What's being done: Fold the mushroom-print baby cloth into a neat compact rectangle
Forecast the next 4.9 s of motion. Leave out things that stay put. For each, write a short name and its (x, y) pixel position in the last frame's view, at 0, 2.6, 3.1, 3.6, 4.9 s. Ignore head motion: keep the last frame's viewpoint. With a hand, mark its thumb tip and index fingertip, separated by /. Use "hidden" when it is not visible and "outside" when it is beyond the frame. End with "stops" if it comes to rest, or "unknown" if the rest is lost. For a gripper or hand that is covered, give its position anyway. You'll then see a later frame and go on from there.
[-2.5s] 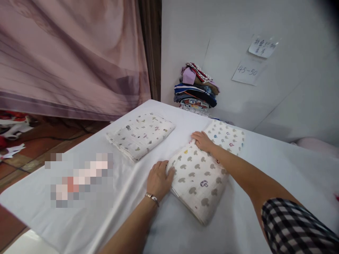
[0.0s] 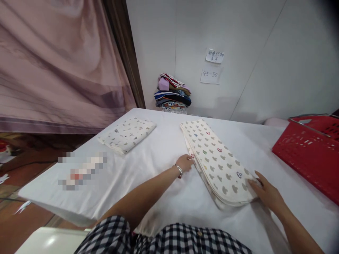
cream mushroom-print baby cloth: (211, 154) (199, 148) (199, 146) (198, 143) (197, 141)
right hand: (250, 180)/(254, 173) (236, 144)/(243, 143) (239, 146)/(245, 144) (237, 165)/(247, 156) (212, 161)/(207, 157)

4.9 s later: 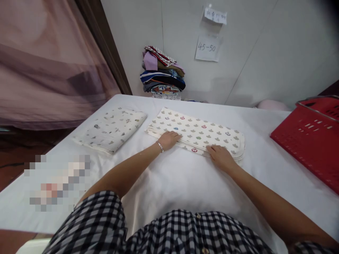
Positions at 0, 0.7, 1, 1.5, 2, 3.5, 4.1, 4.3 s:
cream mushroom-print baby cloth: (195, 133) (195, 134) (196, 135) (196, 136) (196, 134) (205, 145) stops
left hand: (176, 140)/(181, 138) (171, 140)/(175, 139) (156, 135)/(159, 133) (159, 133)/(163, 132) (174, 141)/(176, 141) (182, 158)/(184, 154) (185, 155)/(186, 156) (185, 157)/(186, 157)
right hand: (213, 153)/(207, 149) (214, 157)/(207, 152) (224, 162)/(218, 154) (222, 160)/(217, 153) (200, 150)/(197, 151) (221, 165)/(212, 161) (209, 159)/(204, 159) (208, 161)/(204, 160)

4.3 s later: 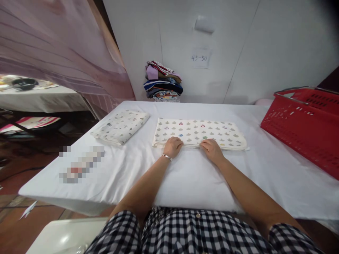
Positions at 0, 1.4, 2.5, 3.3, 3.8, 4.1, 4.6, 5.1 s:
left hand: (182, 143)/(183, 144) (158, 148)/(155, 144) unknown
right hand: (202, 145)/(199, 146) (179, 145)/(179, 145) (176, 146)/(174, 146) stops

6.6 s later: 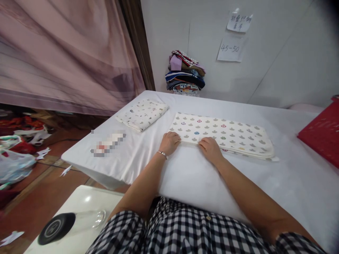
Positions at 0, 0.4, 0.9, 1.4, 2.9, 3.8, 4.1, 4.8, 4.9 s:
left hand: (179, 141)/(181, 141) (175, 138)/(178, 138) (186, 141)/(189, 137) (219, 145)/(218, 146) (218, 145)/(217, 148) (220, 145)/(220, 147) stops
right hand: (200, 144)/(198, 145) (201, 144)/(198, 144) (231, 148)/(226, 149) (241, 149)/(237, 148) (240, 150)/(236, 150) (276, 152)/(270, 151) (267, 147)/(269, 151) (270, 148)/(270, 143) (270, 149)/(272, 143)

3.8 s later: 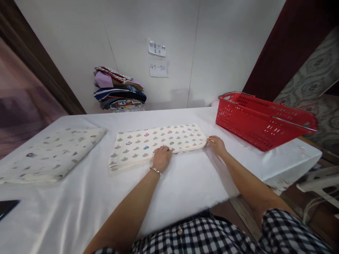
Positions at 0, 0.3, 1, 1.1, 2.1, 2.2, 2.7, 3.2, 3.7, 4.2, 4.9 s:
left hand: (171, 153)/(172, 154) (171, 154)/(173, 155) (172, 153)/(173, 154) (172, 153)/(173, 155) (173, 153)/(173, 153) (173, 153)/(173, 153) (172, 154)/(172, 155) (171, 155)/(172, 156) (161, 158)/(162, 159) (119, 168)/(123, 164) (140, 140)/(137, 135)
right hand: (208, 141)/(206, 141) (204, 139)/(206, 141) (205, 139)/(205, 135) (206, 140)/(205, 135) (195, 147)/(193, 148) (196, 147)/(194, 149) (197, 150)/(194, 148) (203, 149)/(201, 144) (191, 156)/(188, 148) (191, 157)/(187, 148) (168, 137)/(166, 132)

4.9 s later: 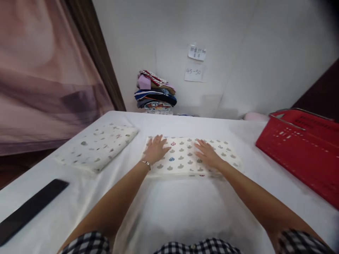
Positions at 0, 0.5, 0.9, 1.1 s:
left hand: (168, 148)/(165, 141) (165, 145)/(160, 138) (165, 145)/(159, 137) (172, 144)/(165, 137)
right hand: (197, 152)/(195, 145) (202, 144)/(203, 138) (213, 144)/(216, 139) (201, 143)/(203, 136)

